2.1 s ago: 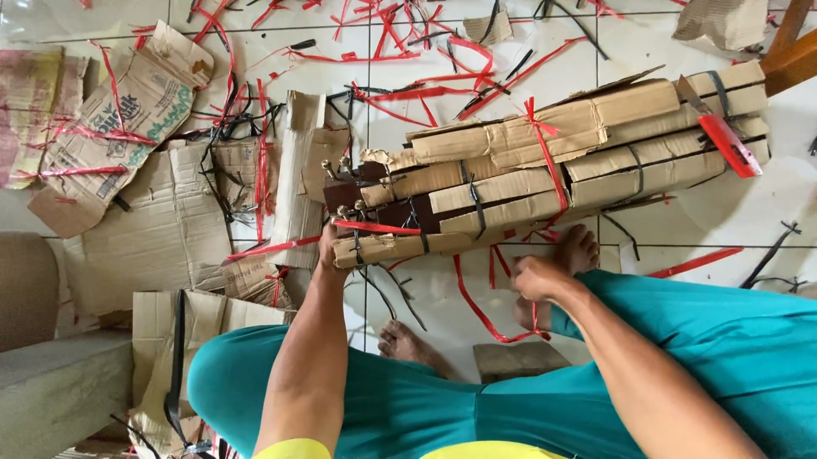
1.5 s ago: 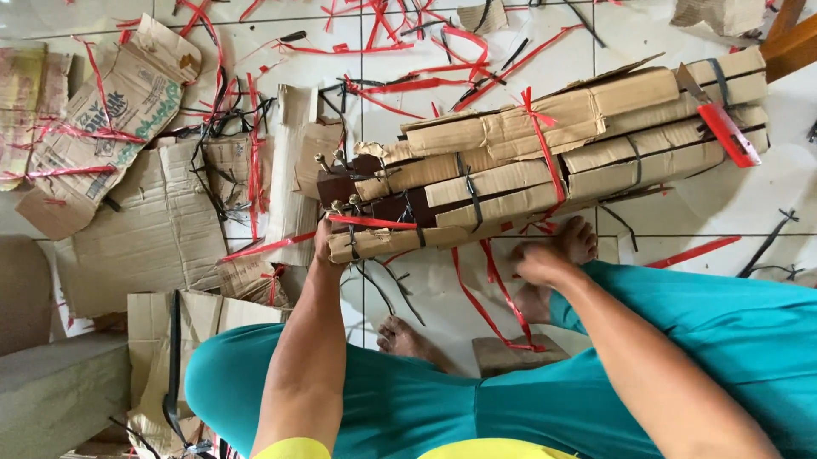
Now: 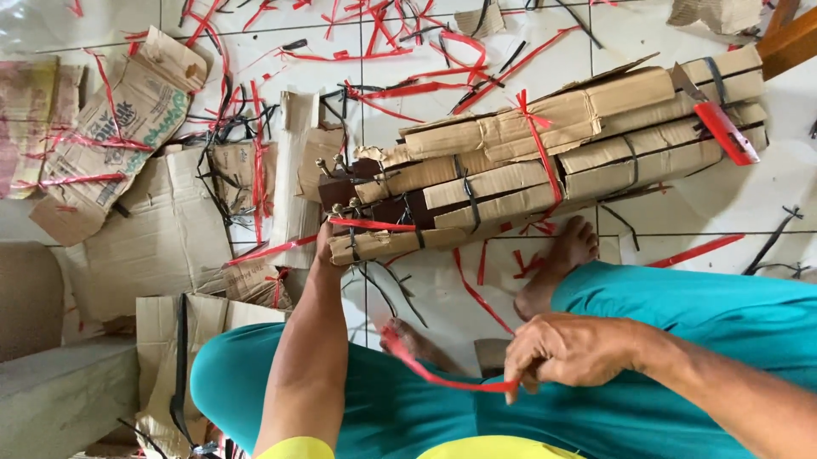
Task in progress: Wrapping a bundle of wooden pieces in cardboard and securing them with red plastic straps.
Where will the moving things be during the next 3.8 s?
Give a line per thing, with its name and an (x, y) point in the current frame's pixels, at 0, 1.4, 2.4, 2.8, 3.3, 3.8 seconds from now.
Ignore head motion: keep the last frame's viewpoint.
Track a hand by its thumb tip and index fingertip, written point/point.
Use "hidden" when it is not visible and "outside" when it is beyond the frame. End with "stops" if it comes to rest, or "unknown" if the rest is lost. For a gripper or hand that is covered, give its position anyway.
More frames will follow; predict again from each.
cardboard-wrapped bundle of wooden pieces: (541, 156) (540, 165) (546, 194) (551, 191) stops
red plastic strap: (475, 385) (537, 297) (506, 251) (481, 254) (494, 284) (473, 273)
left hand: (349, 221)/(337, 217) (454, 153)/(428, 151) (473, 229)/(433, 211) (399, 197)/(396, 206) (409, 219)/(405, 226) (357, 104)/(366, 127)
right hand: (537, 379)/(517, 403) (504, 207)/(502, 132) (485, 224)/(476, 173) (481, 221)/(466, 171) stops

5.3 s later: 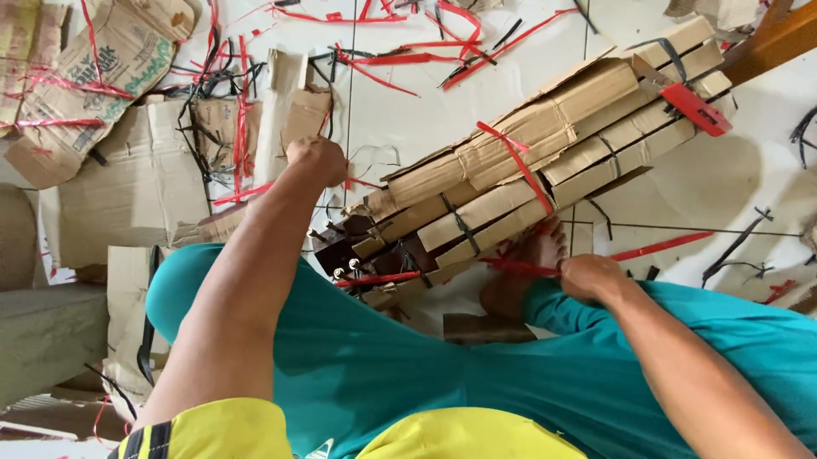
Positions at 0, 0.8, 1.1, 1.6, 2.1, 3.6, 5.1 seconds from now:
red plastic strap: (523, 268) (453, 295) (473, 238) (456, 302) (447, 237) (437, 136) (444, 178)
left hand: (336, 166)/(327, 166) (359, 107)/(363, 116) (362, 80)/(369, 88) (392, 114)/(392, 112) (407, 88)/(407, 94) (434, 110)/(438, 113) (419, 107)/(418, 84)
right hand: (563, 279)/(569, 284) (478, 306)/(489, 316) (467, 279)/(465, 296) (473, 312)/(463, 313) (457, 263)/(452, 280) (415, 66)/(430, 81) (427, 116)/(427, 115)

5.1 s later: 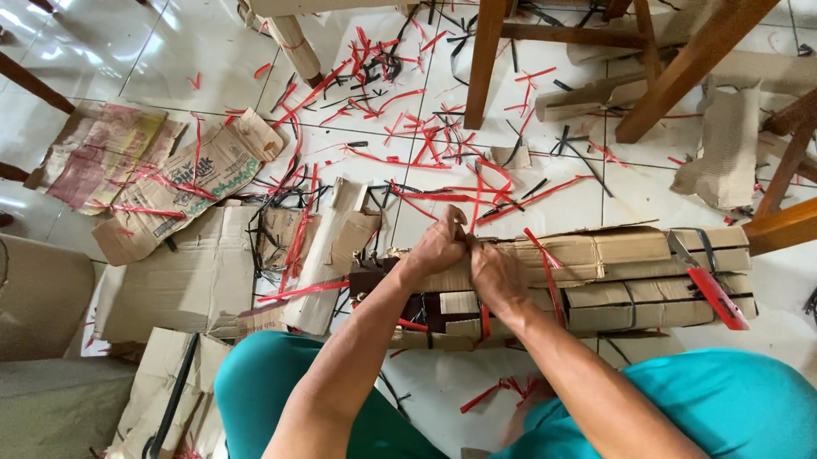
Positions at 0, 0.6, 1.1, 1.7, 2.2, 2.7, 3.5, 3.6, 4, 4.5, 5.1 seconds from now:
red plastic strap: (483, 310) (484, 288) (482, 272) (465, 281) (456, 274) (447, 265) (441, 252) (441, 258) (454, 266) (454, 269) (462, 273)
left hand: (464, 244)/(465, 225) (469, 259)/(467, 252) (443, 214)/(443, 224) (414, 182)/(420, 193) (414, 179)/(424, 187) (419, 172)/(430, 179) (412, 181)/(418, 187) (413, 186)/(416, 191) (418, 191)/(421, 195) (425, 187)/(427, 182) (460, 239)/(459, 247)
right hand: (473, 256)/(471, 253) (476, 246)/(467, 247) (485, 251)/(482, 258) (475, 280)/(471, 294) (478, 312)/(470, 321) (458, 292)/(457, 299) (459, 269)/(448, 287) (461, 263)/(453, 291) (477, 189)/(466, 208) (442, 193)/(440, 208) (462, 187)/(458, 198)

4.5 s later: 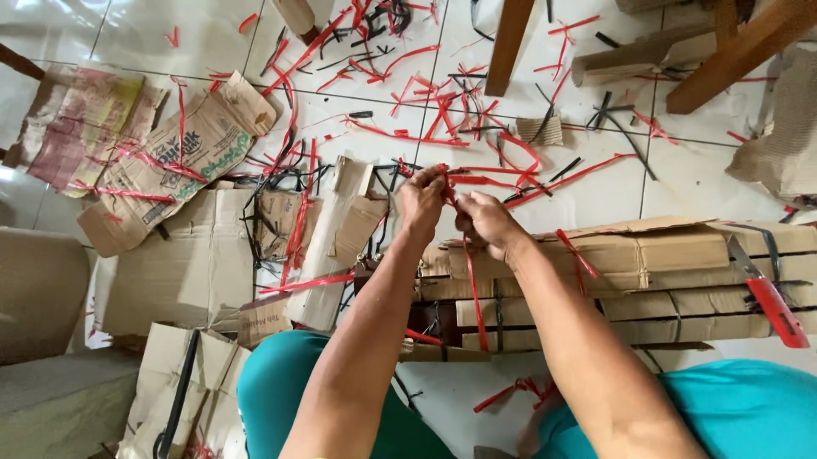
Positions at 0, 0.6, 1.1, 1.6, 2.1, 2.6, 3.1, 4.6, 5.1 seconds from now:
red plastic strap: (471, 274) (480, 279) (485, 266) (477, 278) (477, 282) (476, 273) (478, 286) (480, 302) (475, 297)
left hand: (439, 177)/(441, 170) (480, 240)/(477, 247) (488, 242)/(486, 240) (473, 235)/(473, 238) (466, 225)/(473, 227) (463, 211)/(464, 223) (464, 185)/(464, 187) (470, 241)/(472, 248) (473, 244)/(474, 253)
right hand: (460, 187)/(456, 205) (483, 179)/(478, 193) (525, 171)/(515, 176) (476, 229)/(482, 208) (475, 242)/(473, 253) (472, 192)/(475, 219) (496, 225)/(487, 250) (546, 274)/(531, 302) (486, 347)/(480, 354)

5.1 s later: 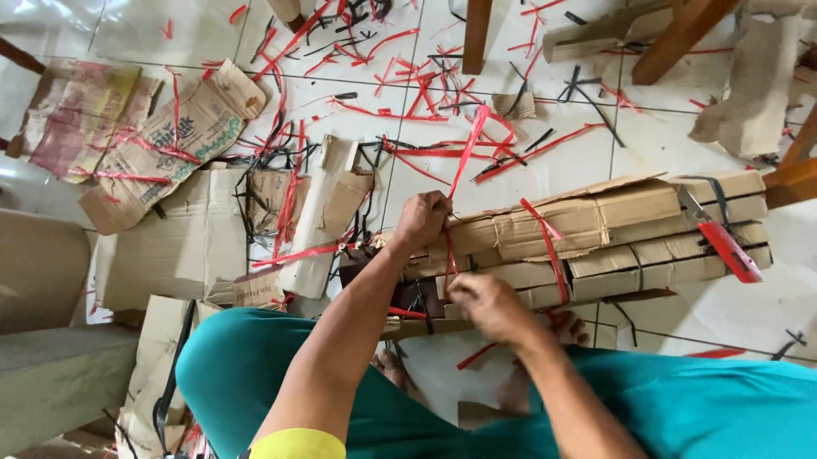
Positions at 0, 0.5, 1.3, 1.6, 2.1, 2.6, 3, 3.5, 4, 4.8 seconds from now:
red plastic strap: (451, 250) (451, 251) (451, 229) (452, 240) (457, 256) (461, 260) (463, 261) (455, 247) stops
right hand: (457, 288)/(453, 297) (460, 286)/(458, 296) (461, 268)/(464, 250) (463, 263)/(468, 251) (474, 271)/(479, 286) (485, 163)/(477, 185) (478, 165)/(467, 173) (477, 139)/(479, 150) (463, 193)/(469, 186) (454, 227)/(452, 226)

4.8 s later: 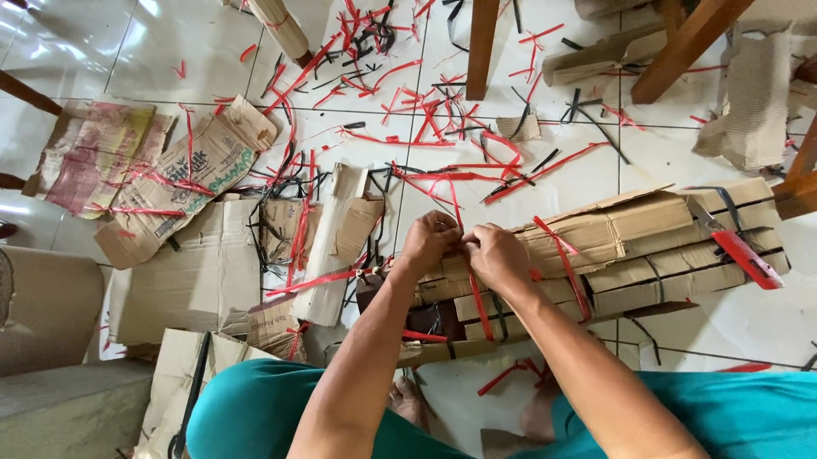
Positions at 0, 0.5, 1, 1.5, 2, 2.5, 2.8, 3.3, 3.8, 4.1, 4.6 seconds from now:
cardboard-wrapped bundle of wooden pieces: (572, 272) (572, 272) (572, 272) (572, 272) (572, 272) (572, 272) (572, 272) (572, 272) (572, 272) (543, 275) (535, 279)
red plastic strap: (471, 274) (470, 274) (468, 272) (471, 278) (479, 275) (479, 284) (488, 308) (476, 314) (550, 315) stops
red utility knife: (740, 252) (740, 252) (740, 252) (740, 252) (740, 252) (740, 252) (740, 252) (740, 252) (740, 252) (719, 241) (708, 242)
left hand: (460, 232)/(455, 225) (456, 245)/(454, 229) (459, 242)/(455, 228) (453, 242)/(453, 240) (459, 242)/(459, 247) (464, 227)/(456, 234) (462, 227)/(459, 230) (459, 227)/(452, 232) (488, 235)/(469, 220) (593, 302)/(598, 288) (560, 352)/(562, 380)
right hand: (468, 249)/(466, 248) (463, 245)/(460, 229) (466, 213)/(464, 227) (499, 240)/(489, 258) (511, 226)/(495, 247) (492, 233)/(485, 250) (483, 261)/(474, 262) (485, 274)/(479, 286) (686, 233)/(694, 207) (754, 266)/(778, 240) (718, 263)/(738, 250)

